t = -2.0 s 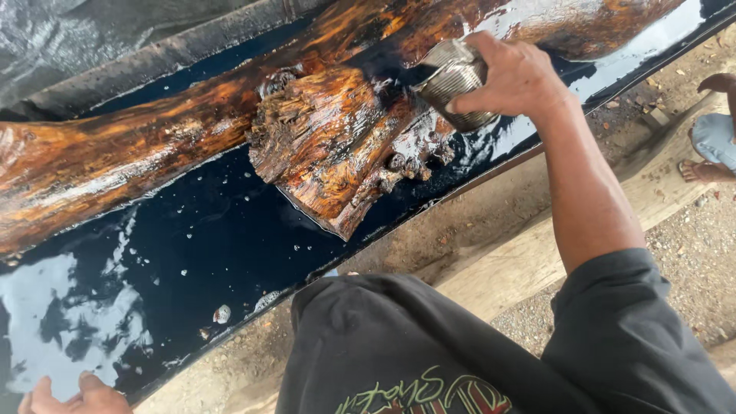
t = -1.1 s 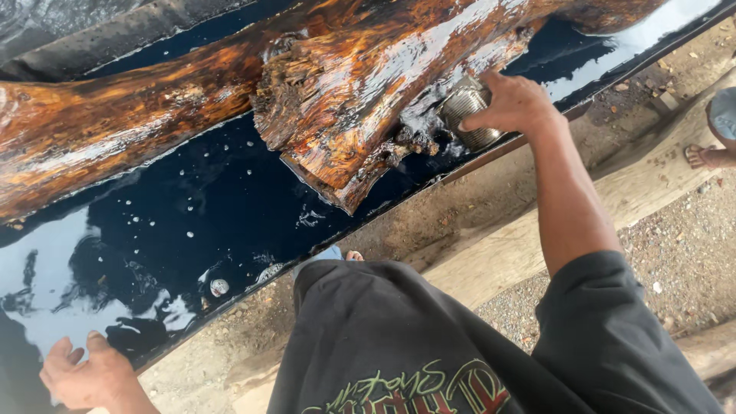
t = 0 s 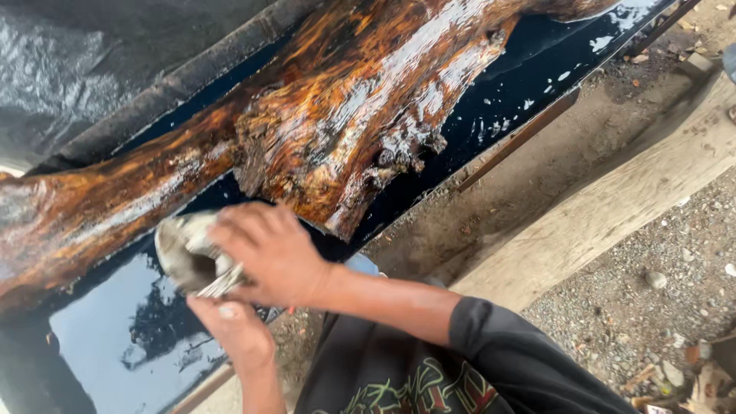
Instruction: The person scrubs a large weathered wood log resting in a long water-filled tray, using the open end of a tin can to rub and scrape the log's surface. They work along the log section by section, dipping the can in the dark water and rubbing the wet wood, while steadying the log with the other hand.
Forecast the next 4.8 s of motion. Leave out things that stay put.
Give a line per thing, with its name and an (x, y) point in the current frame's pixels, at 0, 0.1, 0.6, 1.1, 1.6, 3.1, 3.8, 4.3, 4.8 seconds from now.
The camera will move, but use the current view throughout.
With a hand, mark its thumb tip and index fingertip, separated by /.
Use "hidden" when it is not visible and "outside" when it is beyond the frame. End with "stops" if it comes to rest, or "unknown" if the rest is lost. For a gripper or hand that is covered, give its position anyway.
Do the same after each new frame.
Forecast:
dented ribbed tin can: (201, 253) (183, 273) (197, 271) (230, 264) (161, 233) outside outside (123, 84) (198, 294)
left hand: (229, 298)/(203, 262) (209, 303)/(175, 270) (221, 282)/(166, 273) (245, 278)/(210, 255) (185, 243)/(132, 232) (369, 20)/outside outside (128, 99)/(138, 100) (217, 295)/(177, 279)
right hand: (228, 294)/(211, 235) (224, 314)/(193, 260) (305, 296)/(280, 277) (468, 230)/(473, 218) (449, 166)/(457, 153) (419, 150)/(429, 150) (418, 155)/(426, 154) stops

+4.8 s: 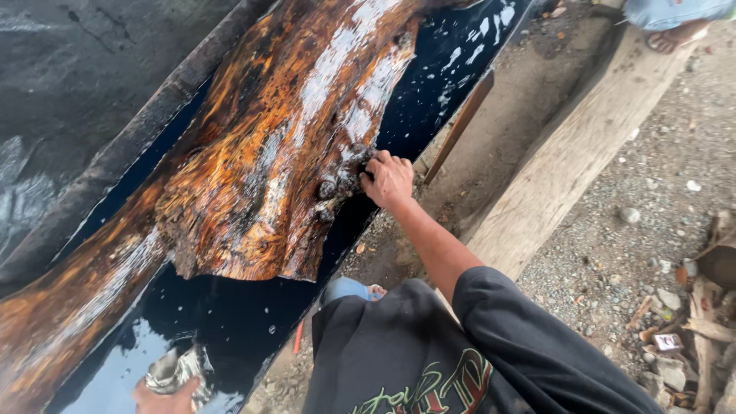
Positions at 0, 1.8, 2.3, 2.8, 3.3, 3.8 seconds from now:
dented ribbed tin can: (178, 375) hidden hidden hidden (227, 81) (256, 7)
right hand: (362, 175)/(369, 171) (364, 182)/(372, 175) (392, 146)/(400, 137) (392, 156)/(405, 148) (391, 159)/(400, 148) (392, 156)/(396, 144)

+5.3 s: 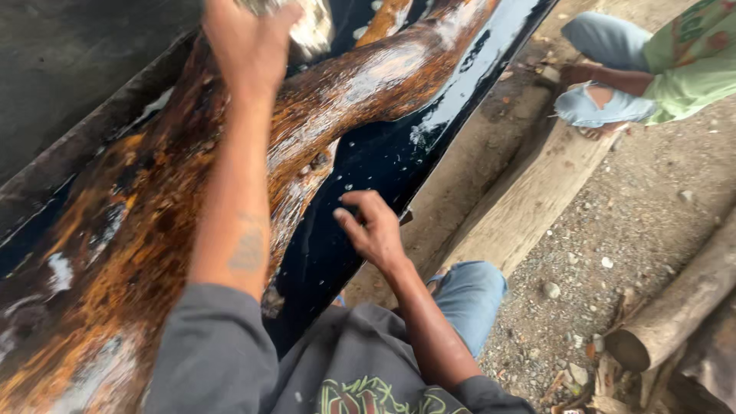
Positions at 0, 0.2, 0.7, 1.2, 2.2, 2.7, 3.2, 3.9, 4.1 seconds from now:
dented ribbed tin can: hidden (352, 94) (377, 171) (353, 186) (374, 165) (366, 175) (409, 80) (332, 90) (328, 110)
right hand: (335, 217)/(344, 201) (375, 188)/(406, 152) (362, 210)/(405, 155) (360, 216)/(373, 165) (383, 184)/(371, 146) (383, 192)/(373, 150) (428, 103)/(417, 46) (351, 109)/(310, 57) (357, 126)/(318, 77)

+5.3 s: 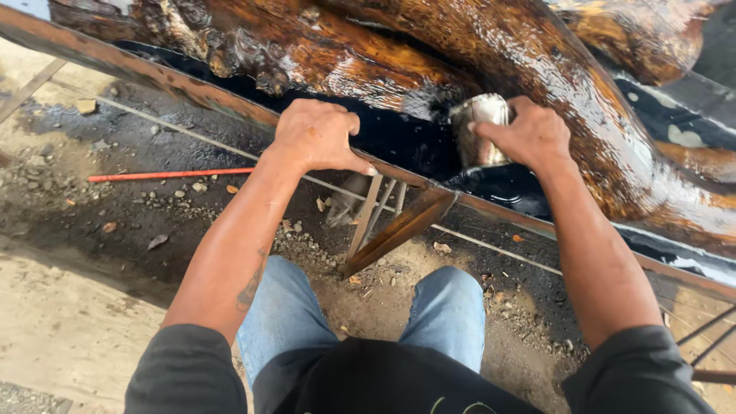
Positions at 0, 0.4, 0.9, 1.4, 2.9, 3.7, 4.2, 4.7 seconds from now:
dented ribbed tin can: (481, 131) (527, 130) (630, 72) outside (450, 134) (470, 123) (370, 47) (458, 141)
right hand: (476, 131)/(516, 107) (522, 130)/(567, 103) (613, 73)/(665, 16) outside (439, 139)/(452, 93) (463, 126)/(480, 73) (370, 58)/outside (447, 155)/(460, 94)

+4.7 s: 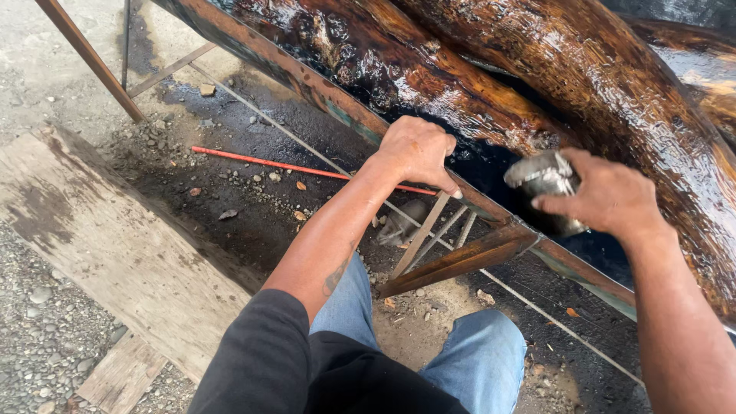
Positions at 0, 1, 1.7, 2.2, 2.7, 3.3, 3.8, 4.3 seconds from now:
dented ribbed tin can: (547, 193) (622, 153) outside outside outside (551, 220) (545, 217) (700, 244)
left hand: (452, 200)/(436, 161) (444, 203)/(436, 161) (441, 202)/(432, 160) (433, 203)/(426, 157) (427, 204)/(422, 154) (427, 204)/(423, 155) (432, 207)/(424, 155) (444, 204)/(438, 157)
right hand: (533, 204)/(560, 149) (622, 161)/(671, 126) outside outside outside (553, 247)/(572, 197) (541, 243)/(565, 195) (700, 261)/outside

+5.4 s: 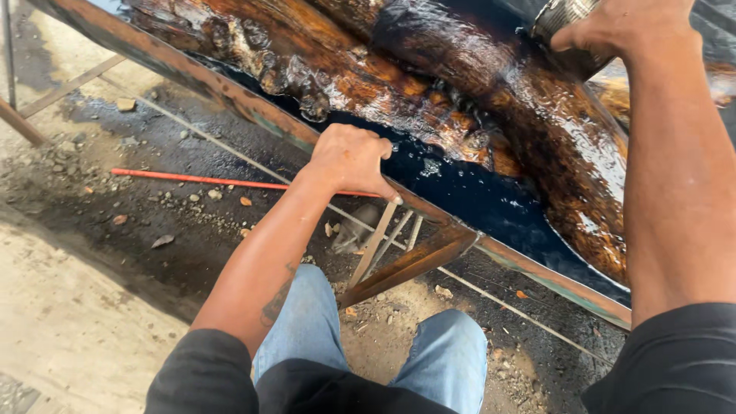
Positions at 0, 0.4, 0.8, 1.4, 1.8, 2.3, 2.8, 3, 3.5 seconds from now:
dented ribbed tin can: (612, 120) (610, 79) (657, 158) (485, 191) (522, 135) outside outside (586, 45) (568, 190)
left hand: (393, 203)/(379, 159) (393, 203)/(378, 158) (391, 204)/(377, 159) (398, 199)/(380, 159) (400, 203)/(387, 157) (406, 205)/(394, 158) (403, 205)/(387, 159) (399, 205)/(381, 161) (392, 207)/(374, 165)

